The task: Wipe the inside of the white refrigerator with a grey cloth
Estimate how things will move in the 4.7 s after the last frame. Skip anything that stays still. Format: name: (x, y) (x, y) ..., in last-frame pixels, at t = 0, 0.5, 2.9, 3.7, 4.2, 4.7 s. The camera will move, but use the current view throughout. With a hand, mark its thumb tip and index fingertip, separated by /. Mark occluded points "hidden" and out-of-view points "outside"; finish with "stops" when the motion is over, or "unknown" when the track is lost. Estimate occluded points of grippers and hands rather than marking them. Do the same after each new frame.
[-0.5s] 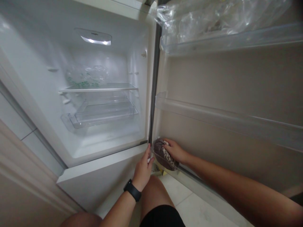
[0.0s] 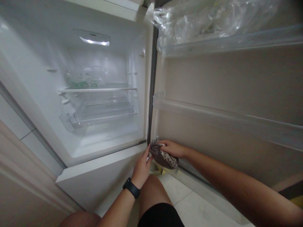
grey patterned cloth: (163, 156) (173, 161) hidden (240, 194) (231, 195) hidden
left hand: (152, 157)/(150, 144) (152, 157)/(149, 145) (179, 174)/(181, 158) (180, 175)/(181, 161) stops
right hand: (160, 150)/(153, 149) (169, 157)/(162, 159) unknown

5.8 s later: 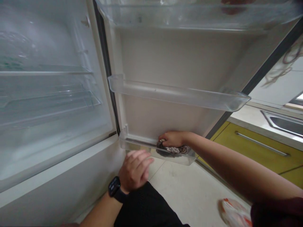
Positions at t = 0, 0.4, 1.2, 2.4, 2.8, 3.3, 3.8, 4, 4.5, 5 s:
grey patterned cloth: (173, 149) (172, 149) (170, 148) (226, 129) outside (267, 103) (219, 134) (232, 118) (210, 128) (245, 129)
right hand: (164, 145)/(161, 146) (164, 145)/(161, 146) (163, 145)/(159, 144) (229, 133)/(231, 123) outside (267, 113)/(285, 89) (221, 140)/(221, 130) (226, 126)/(230, 116) (206, 138)/(202, 138) (249, 135)/(247, 119)

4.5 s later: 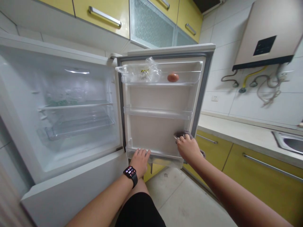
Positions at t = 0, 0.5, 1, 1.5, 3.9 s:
grey patterned cloth: (184, 137) (182, 129) (133, 121) (154, 114) (182, 138)
left hand: (146, 163)/(151, 151) (146, 162)/(151, 149) (147, 162)/(150, 151) (141, 168)/(147, 154) (140, 170)/(146, 154)
right hand: (181, 144)/(180, 145) (184, 132)/(182, 124) (137, 127)/(133, 120) (156, 123)/(153, 116) (195, 135)/(186, 128)

